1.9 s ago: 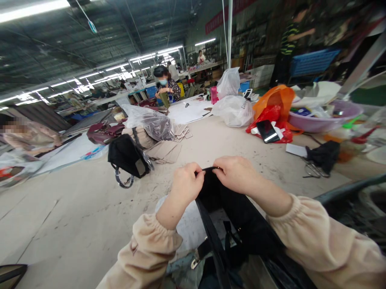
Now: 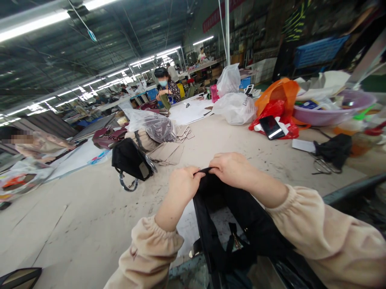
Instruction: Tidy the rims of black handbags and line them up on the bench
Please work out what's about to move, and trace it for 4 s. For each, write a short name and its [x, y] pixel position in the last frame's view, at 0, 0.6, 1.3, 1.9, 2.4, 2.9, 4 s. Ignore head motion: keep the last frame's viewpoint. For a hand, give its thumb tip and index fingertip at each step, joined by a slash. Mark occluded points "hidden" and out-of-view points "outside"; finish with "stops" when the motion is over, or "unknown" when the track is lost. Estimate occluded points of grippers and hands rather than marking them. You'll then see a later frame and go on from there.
left hand: [202, 173]/[201, 174] [201, 174]/[201, 179] [199, 172]/[199, 177] [207, 171]/[205, 170] [209, 168]/[205, 172] [211, 168]/[207, 172] [222, 166]/[219, 171]
right hand: [211, 169]/[214, 171] [207, 170]/[210, 174] [209, 170]/[209, 169] [216, 168]/[218, 169] [219, 172]/[222, 166] [234, 179]/[238, 172] [261, 195]/[262, 195]

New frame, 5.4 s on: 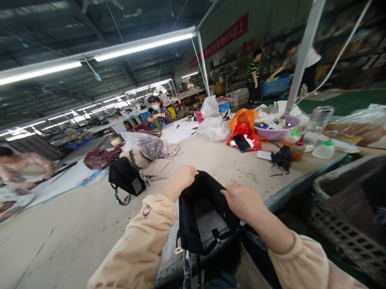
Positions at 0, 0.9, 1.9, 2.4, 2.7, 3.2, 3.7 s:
black handbag with black lining: [206, 212] [210, 205] [212, 206] [210, 208] [206, 211] [207, 211] [180, 231]
left hand: [197, 172]/[194, 175] [190, 178]/[184, 180] [190, 179]/[187, 180] [189, 178]/[187, 180] [178, 188]/[176, 185] outside/[201, 288] unknown
right hand: [223, 190]/[228, 196] [202, 172]/[207, 172] [208, 177]/[216, 177] [220, 191]/[231, 194] [231, 201]/[243, 209] [246, 235]/[243, 225] outside

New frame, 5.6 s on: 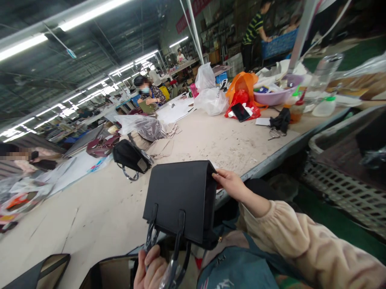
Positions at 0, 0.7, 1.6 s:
black handbag with black lining: [180, 201] [164, 208] [160, 186]
left hand: [146, 249]/[147, 266] [131, 256]/[140, 272] [186, 247]/[181, 242]
right hand: [212, 175]/[210, 175] [198, 223]/[197, 230] [165, 216]/[178, 219]

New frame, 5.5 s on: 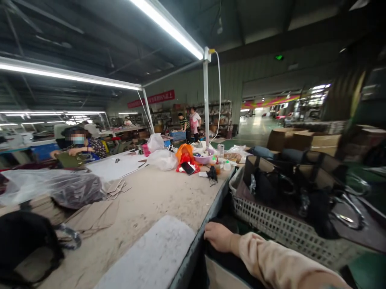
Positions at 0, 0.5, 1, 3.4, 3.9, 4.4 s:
black handbag with tan interior: hidden hidden [107, 253] outside stops
right hand: [208, 239]/[204, 242] [210, 240]/[206, 244] [219, 239]/[215, 244] [188, 176]/[182, 184] [195, 161]/[189, 166] [201, 161]/[197, 164]

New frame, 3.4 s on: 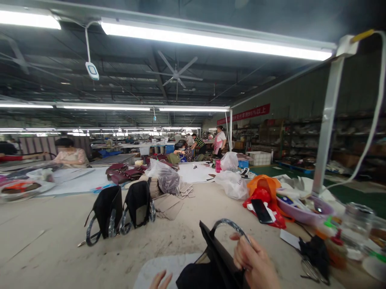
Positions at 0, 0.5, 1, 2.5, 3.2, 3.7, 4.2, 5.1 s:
black handbag with loose lining: [214, 265] [220, 264] [217, 283] [209, 265] [211, 270] [212, 274] [206, 269] [207, 271]
right hand: [243, 237]/[233, 240] [262, 223]/[251, 222] [275, 229]/[267, 228] outside unknown

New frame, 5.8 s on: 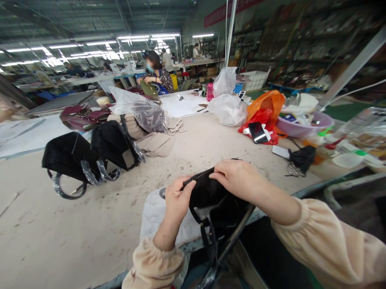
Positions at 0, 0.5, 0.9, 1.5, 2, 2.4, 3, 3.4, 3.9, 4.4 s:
left hand: [193, 182]/[195, 180] [194, 182]/[195, 180] [197, 182]/[194, 175] [196, 179]/[196, 179] [197, 179]/[197, 179] [198, 179]/[196, 180] [200, 177]/[201, 175] stops
right hand: [213, 174]/[218, 177] [213, 172]/[220, 176] [212, 170]/[220, 175] [215, 170]/[221, 173] [216, 170]/[221, 173] [216, 169]/[221, 172] stops

